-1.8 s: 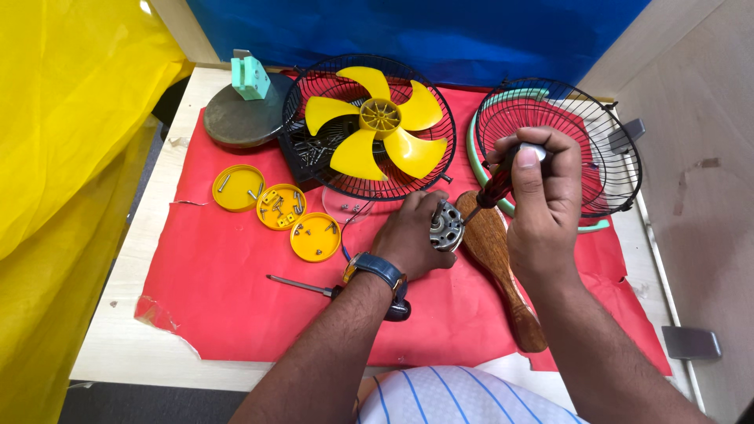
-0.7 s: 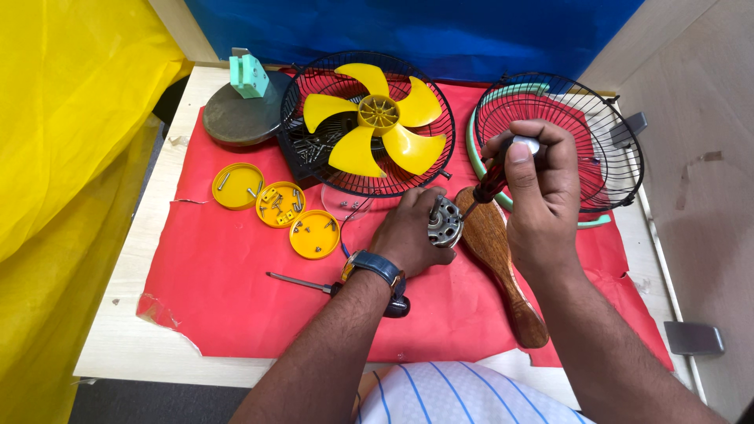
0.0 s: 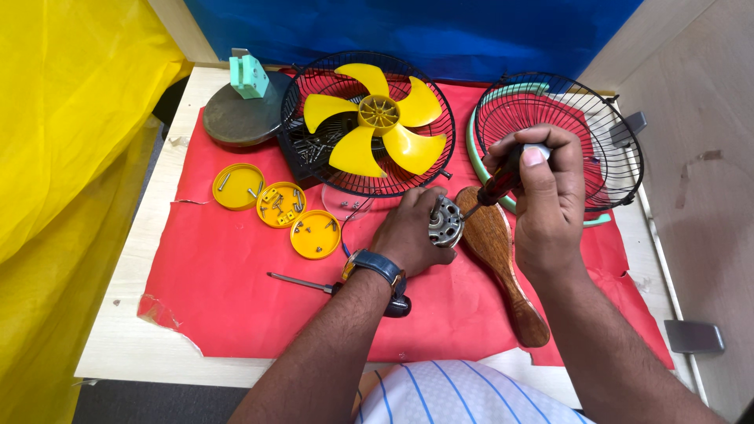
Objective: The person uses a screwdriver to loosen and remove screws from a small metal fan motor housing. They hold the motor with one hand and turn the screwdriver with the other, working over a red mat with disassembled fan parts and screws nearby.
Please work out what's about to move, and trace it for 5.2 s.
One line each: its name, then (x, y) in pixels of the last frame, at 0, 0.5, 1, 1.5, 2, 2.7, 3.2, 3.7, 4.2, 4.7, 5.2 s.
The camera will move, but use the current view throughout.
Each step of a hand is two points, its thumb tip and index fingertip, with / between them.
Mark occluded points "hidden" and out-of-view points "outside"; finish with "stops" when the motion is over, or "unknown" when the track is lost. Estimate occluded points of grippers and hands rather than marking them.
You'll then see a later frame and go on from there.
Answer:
right hand: (533, 155)/(525, 141) (538, 155)/(531, 147) (525, 158)/(540, 156) (517, 158)/(549, 138) (517, 154)/(541, 143) (505, 154)/(529, 142) (513, 152)/(510, 134) (516, 144)/(528, 144) (523, 140)/(538, 136) (545, 156)/(543, 138) (502, 148)/(511, 144)

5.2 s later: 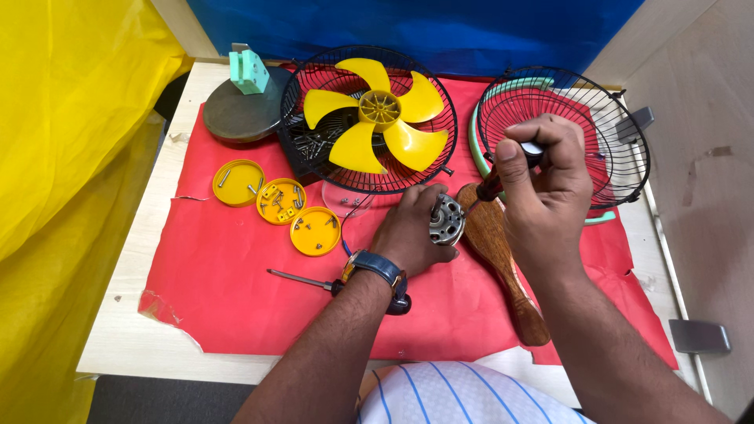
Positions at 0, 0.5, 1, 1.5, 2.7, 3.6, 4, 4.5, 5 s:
metal fan motor with wires: (444, 220) (445, 221) (444, 221) (443, 221) (432, 183) (445, 180) (438, 176) (441, 172) (452, 182)
red and black handled screwdriver: (494, 185) (503, 189) (502, 188) (503, 179) (556, 206) (510, 188) (535, 224) (524, 232) (531, 242)
left hand: (452, 257)/(441, 187) (453, 258)/(441, 188) (453, 257)/(440, 187) (453, 256)/(441, 189) (407, 153)/(435, 160) (449, 148)/(449, 156) (422, 139)/(444, 150) (400, 134)/(446, 147) (463, 156)/(449, 150)
right hand: (505, 146)/(514, 142) (529, 146)/(552, 142) (529, 143)/(536, 141) (536, 147)/(559, 120) (569, 131)/(600, 119) (471, 183)/(495, 150) (499, 162)/(512, 153) (482, 175)/(482, 167) (512, 163)/(514, 170)

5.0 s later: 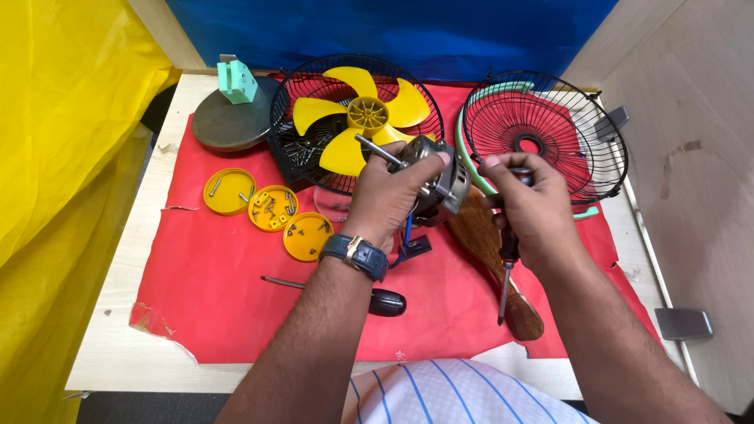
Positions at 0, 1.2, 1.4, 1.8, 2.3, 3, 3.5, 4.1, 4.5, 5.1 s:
metal fan motor with wires: (434, 179) (428, 229) (426, 226) (423, 234) (424, 233) (425, 232) (423, 230) (418, 231) stops
red and black handled screwdriver: (511, 236) (527, 185) (527, 196) (520, 201) (509, 202) (489, 191) (490, 191) (480, 193) (484, 194) (485, 199)
left hand: (442, 153)/(430, 149) (442, 263)/(422, 194) (439, 254)/(412, 203) (444, 226)/(395, 207) (447, 226)/(389, 205) (448, 229)/(389, 199) (447, 224)/(390, 204) (438, 222)/(383, 208) (436, 224)/(391, 199) (440, 227)/(400, 212)
right hand: (489, 160)/(492, 168) (569, 143)/(583, 126) (564, 147)/(576, 131) (550, 153)/(560, 141) (538, 161)/(550, 149) (499, 160)/(508, 132) (509, 161)/(494, 138) (496, 162)/(488, 136) (506, 127)/(507, 157) (487, 127)/(519, 163)

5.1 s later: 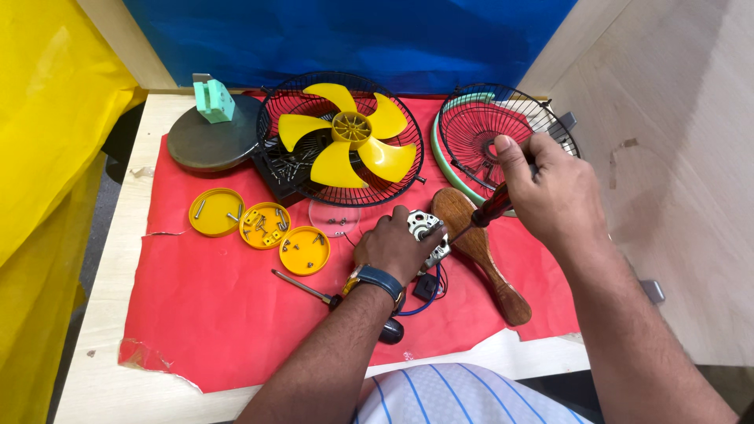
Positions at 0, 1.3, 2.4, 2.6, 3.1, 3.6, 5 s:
red and black handled screwdriver: (495, 205) (508, 211) (504, 198) (501, 190) (486, 198) (486, 202) (495, 202)
right hand: (496, 142)/(519, 172) (531, 176)/(510, 178) (550, 170)/(512, 164) (539, 157)/(509, 150) (504, 179)/(492, 168) (496, 184)/(503, 175) (515, 158)/(500, 174)

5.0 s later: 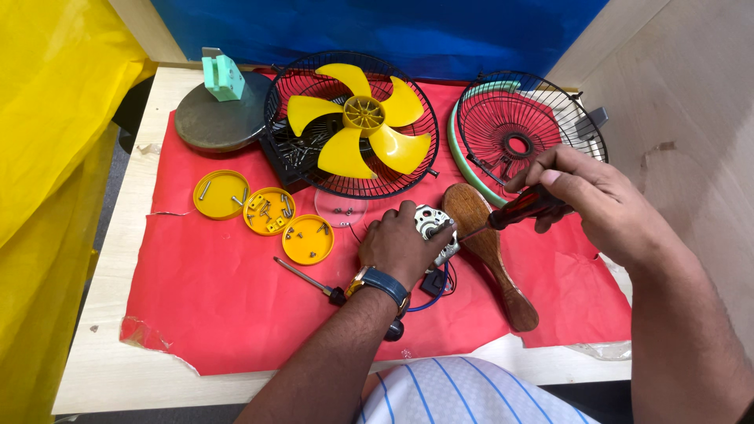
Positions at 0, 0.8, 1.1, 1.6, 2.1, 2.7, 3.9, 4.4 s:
right hand: (541, 166)/(522, 180) (571, 167)/(532, 180) (549, 176)/(532, 164) (542, 157)/(533, 170) (559, 183)/(531, 170) (546, 163)/(522, 166) (532, 155)/(530, 177) (569, 197)/(530, 181)

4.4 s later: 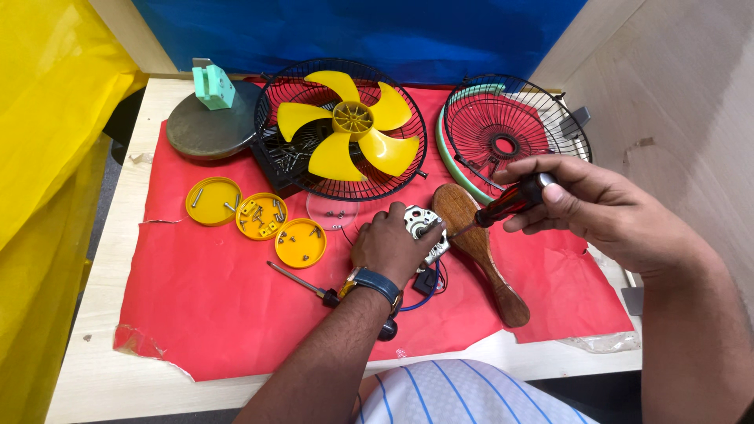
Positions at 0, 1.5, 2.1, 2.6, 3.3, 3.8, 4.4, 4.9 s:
right hand: (547, 188)/(512, 176) (536, 173)/(514, 184) stops

